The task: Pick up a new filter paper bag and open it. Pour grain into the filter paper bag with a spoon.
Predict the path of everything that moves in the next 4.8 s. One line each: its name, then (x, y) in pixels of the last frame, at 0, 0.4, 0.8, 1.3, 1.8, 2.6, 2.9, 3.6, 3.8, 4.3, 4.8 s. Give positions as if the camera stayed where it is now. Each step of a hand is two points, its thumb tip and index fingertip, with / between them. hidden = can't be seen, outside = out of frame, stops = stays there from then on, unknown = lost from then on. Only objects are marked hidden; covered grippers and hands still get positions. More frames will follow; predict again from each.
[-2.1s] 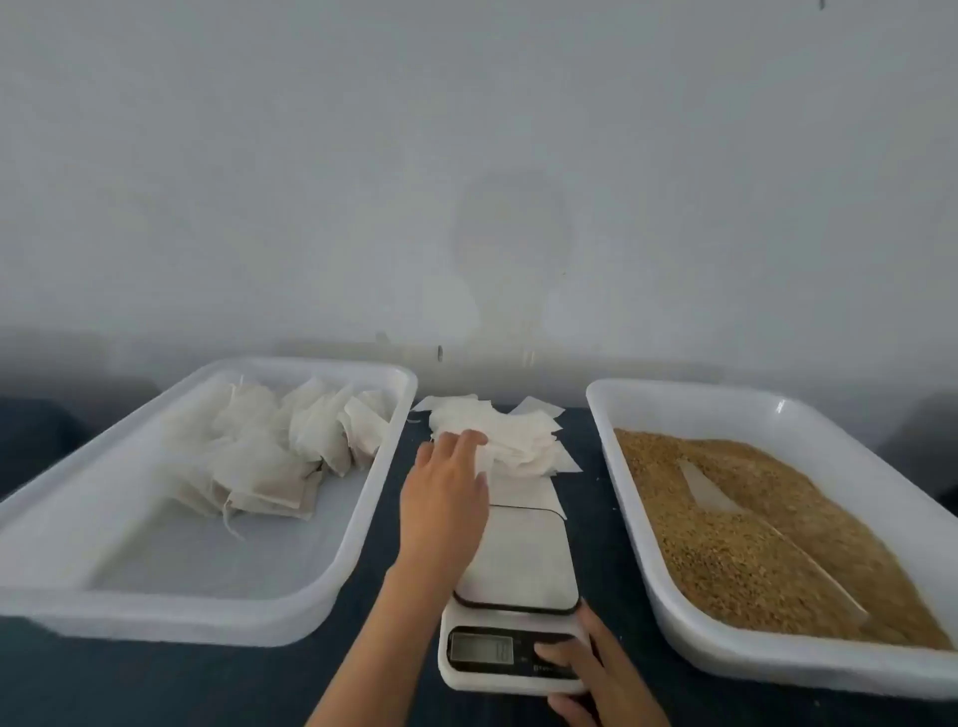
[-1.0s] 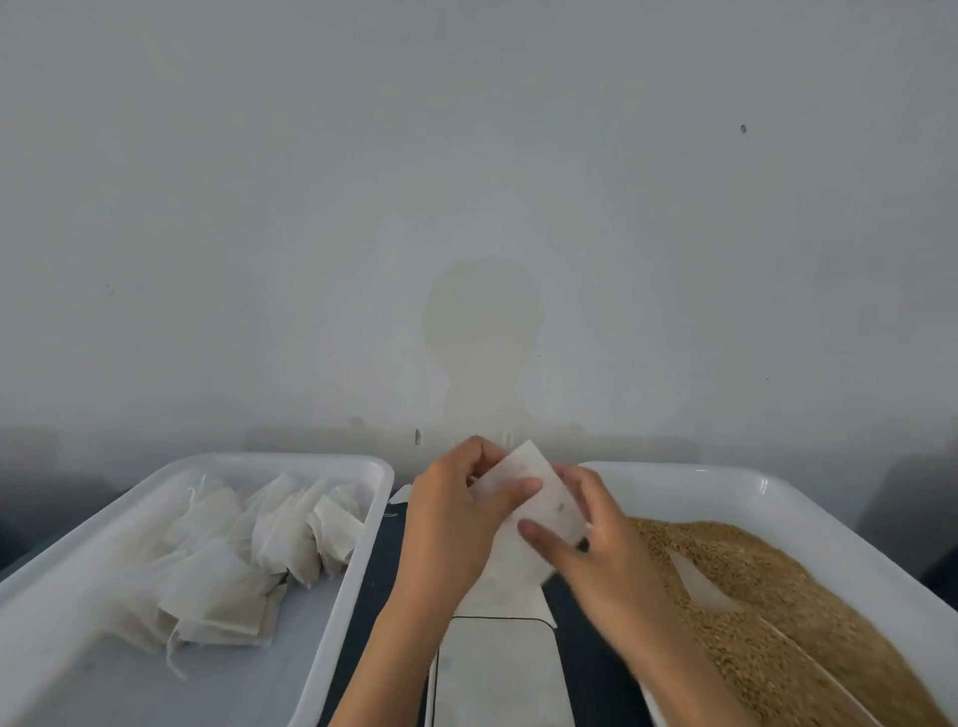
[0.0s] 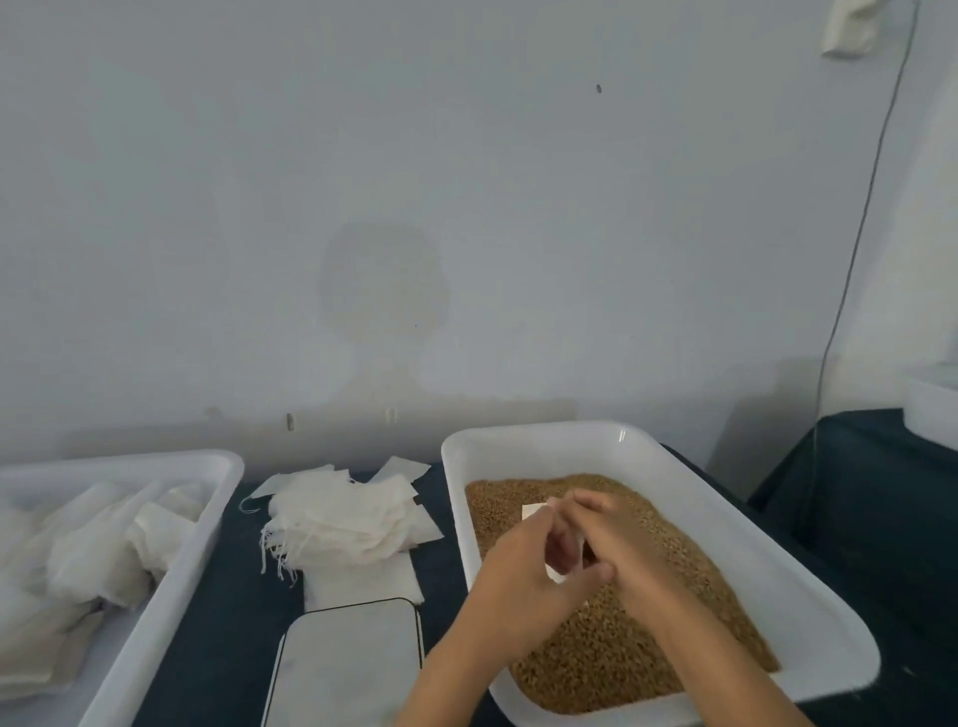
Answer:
white filter paper bag: (548, 543) (544, 563) (534, 562) (539, 574) (509, 561) (523, 534) (521, 537) (535, 535) (548, 527) (544, 555) (543, 542)
clear plastic scoop: (594, 558) (594, 558) (594, 558) (594, 558) (607, 562) (646, 504) (648, 530) (659, 553) (666, 502) (656, 467) (650, 492)
left hand: (615, 567)/(582, 558) (563, 536)/(559, 550) (533, 533)/(529, 535) (560, 547)/(537, 557) (532, 534)/(527, 525) (536, 533)/(541, 529) (526, 537)/(540, 529) (532, 539)/(544, 543) (536, 535)/(549, 538) (573, 531)/(564, 522) (534, 507)/(541, 505)
right hand: (545, 500)/(553, 533) (538, 502)/(534, 524) (540, 542)/(534, 524) (585, 537)/(596, 520) (630, 584)/(643, 592) (719, 474)/(687, 468) (680, 500)/(654, 482) (702, 558)/(691, 560) (714, 508)/(693, 505) (690, 445)/(681, 435) (699, 494)/(708, 498)

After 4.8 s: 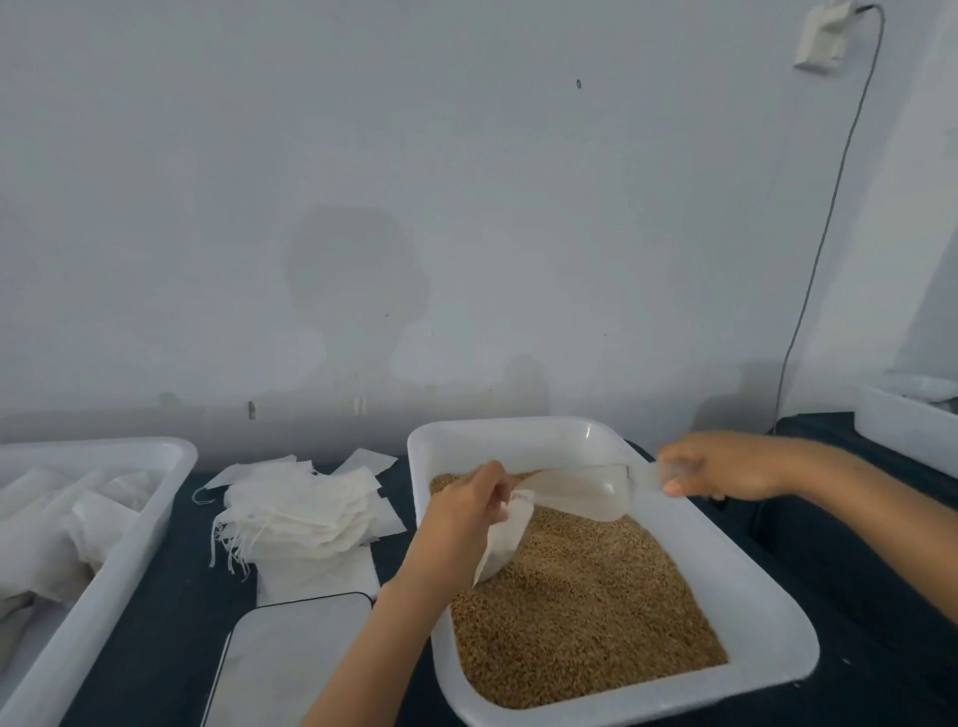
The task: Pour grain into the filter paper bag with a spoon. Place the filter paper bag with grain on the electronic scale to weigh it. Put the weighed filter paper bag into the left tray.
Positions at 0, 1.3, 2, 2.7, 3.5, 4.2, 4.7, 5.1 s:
white filter paper bag: (504, 535) (356, 569) (299, 636) (299, 636) (305, 630) outside outside outside
clear plastic scoop: (611, 487) (598, 556) stops
left hand: (496, 501)/(503, 498) (329, 561)/(288, 611) (206, 605)/(200, 598) (154, 640)/(168, 627) (320, 607)/(274, 544) outside outside outside
right hand: (658, 489)/(667, 494) (347, 542)/(359, 555) (345, 590)/(347, 561) (388, 606)/(374, 590) (299, 595)/(305, 557) outside outside outside

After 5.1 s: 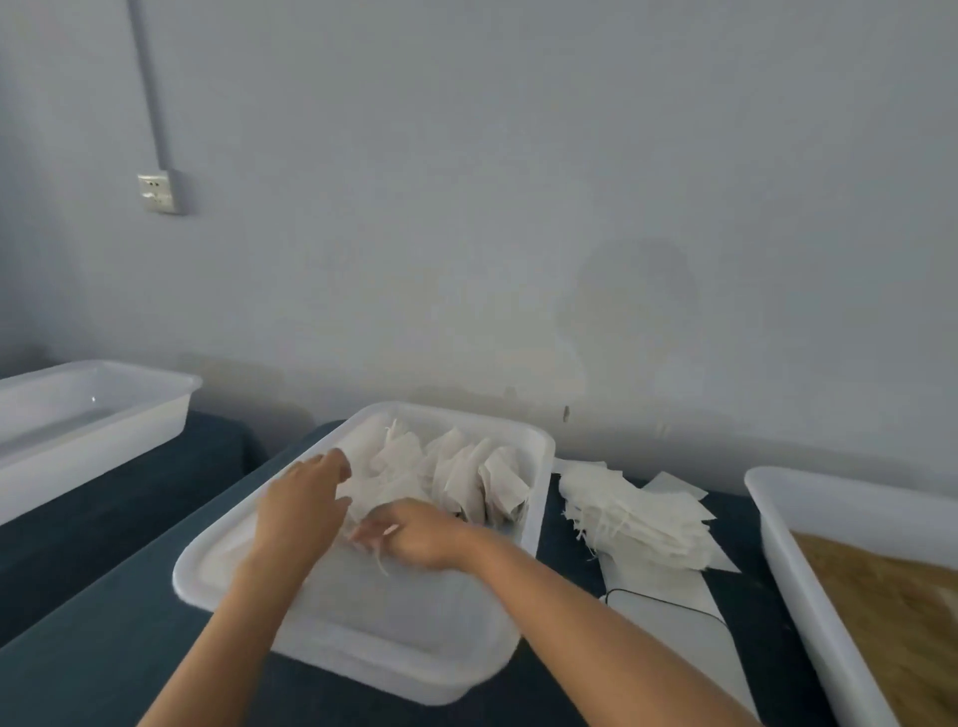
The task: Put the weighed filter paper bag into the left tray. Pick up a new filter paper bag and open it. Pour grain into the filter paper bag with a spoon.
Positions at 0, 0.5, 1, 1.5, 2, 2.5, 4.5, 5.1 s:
white filter paper bag: hidden hidden hidden (664, 511) (650, 513) (707, 465) (901, 594) (947, 602)
left hand: (346, 484)/(344, 465) (554, 492)/(524, 475) (537, 513)/(533, 489) (547, 522)/(541, 500) (629, 477)/(625, 457) (695, 442)/(676, 456) (884, 568)/(886, 593) outside
right hand: (386, 539)/(354, 534) (646, 525)/(654, 512) (676, 505)/(682, 529) (662, 553)/(664, 516) (679, 520)/(664, 509) (733, 443)/(728, 428) (822, 430)/(798, 416) (945, 581)/(945, 612)

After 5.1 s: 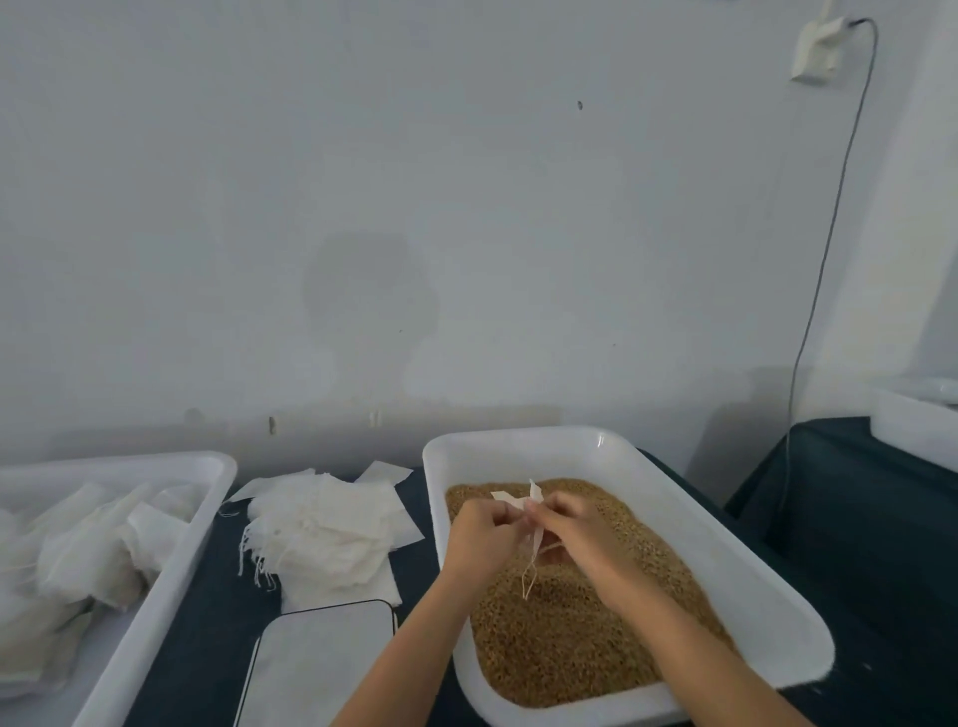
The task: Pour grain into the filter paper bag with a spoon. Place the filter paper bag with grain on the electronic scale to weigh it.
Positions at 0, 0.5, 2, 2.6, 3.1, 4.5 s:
white filter paper bag: (524, 517) (536, 523) (502, 496) (530, 525) (525, 543) (515, 491)
clear plastic scoop: hidden hidden (612, 564) (640, 510) (618, 489) (611, 566)
left hand: (533, 511)/(537, 541) (512, 500)/(517, 501) (495, 519)/(518, 487) (519, 525)/(530, 525) (529, 529)/(535, 527) (487, 454)/(487, 463)
right hand: (522, 502)/(524, 525) (551, 513)/(550, 531) (618, 559)/(606, 546) (680, 520)/(664, 508) (639, 482)/(622, 463) (566, 486)/(551, 499)

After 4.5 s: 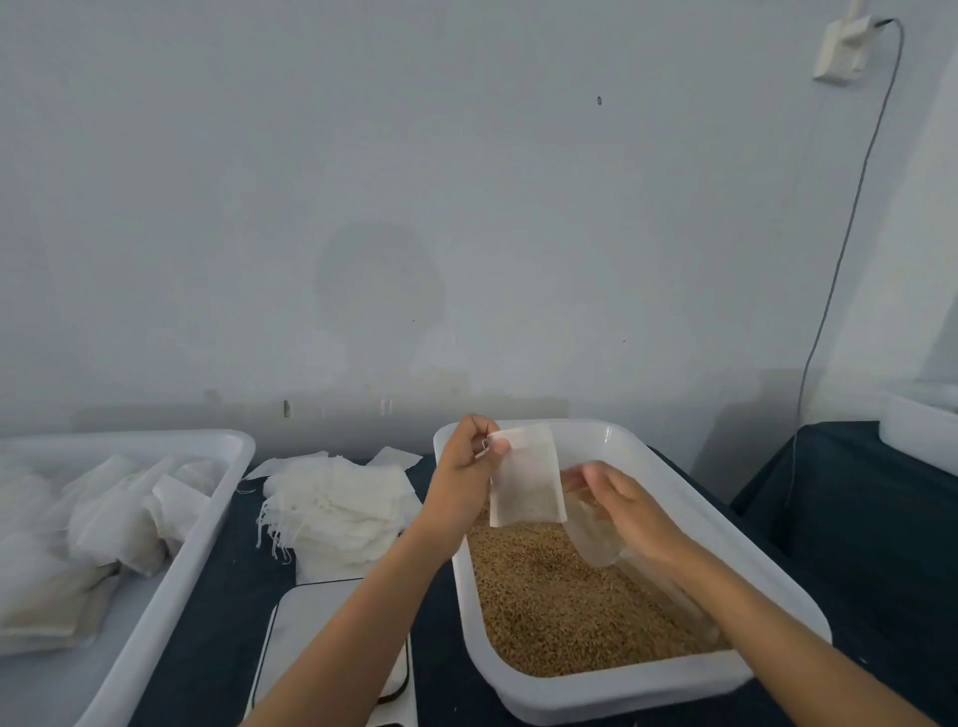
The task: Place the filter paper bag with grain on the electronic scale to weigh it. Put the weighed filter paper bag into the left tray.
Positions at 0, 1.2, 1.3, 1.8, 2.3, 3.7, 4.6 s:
white filter paper bag: (525, 475) (343, 600) (343, 600) (343, 600) (342, 604) outside outside
left hand: (500, 439)/(500, 447) (286, 569)/(280, 558) (258, 582)/(260, 572) (240, 597)/(247, 586) (336, 567)/(306, 543) outside (108, 521)/(125, 512)
right hand: (575, 472)/(560, 485) (392, 571)/(388, 540) (403, 576)/(401, 546) (420, 582)/(416, 563) (369, 558)/(374, 543) outside (352, 456)/(336, 464)

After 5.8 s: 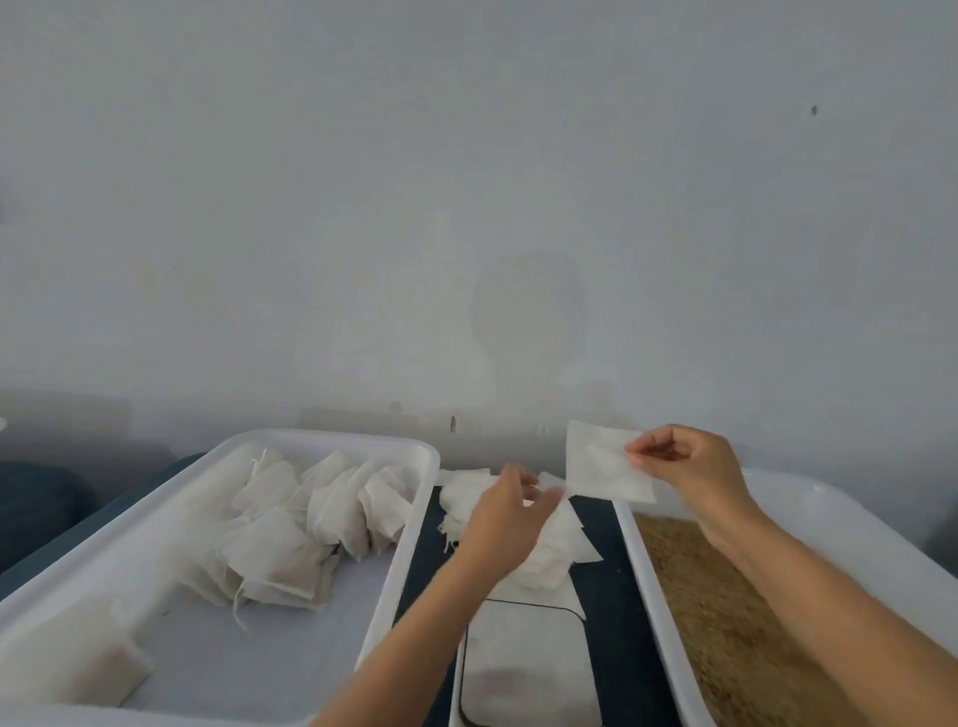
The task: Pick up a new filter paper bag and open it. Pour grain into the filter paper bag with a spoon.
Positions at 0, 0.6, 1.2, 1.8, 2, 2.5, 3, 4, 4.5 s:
white filter paper bag: (608, 462) (793, 600) (789, 636) (796, 645) (801, 647) (808, 645) (799, 638) (754, 594) (714, 571)
clear plastic scoop: (827, 613) (827, 613) (827, 613) (827, 613) (827, 613) (827, 613) (827, 613) (878, 617) (908, 686)
left hand: (556, 482)/(541, 480) (754, 581)/(732, 561) (808, 599)/(782, 609) (787, 572)/(809, 620) (791, 586)/(809, 623) (808, 604)/(807, 624) (774, 593)/(787, 591) (750, 568)/(759, 557) (698, 576)/(719, 553)
right hand: (628, 459)/(629, 450) (771, 629)/(774, 590) (778, 602)/(802, 602) (794, 598)/(788, 631) (794, 598)/(788, 632) (809, 589)/(780, 621) (801, 610)/(796, 633) (878, 639)/(912, 647) (923, 693)/(920, 677)

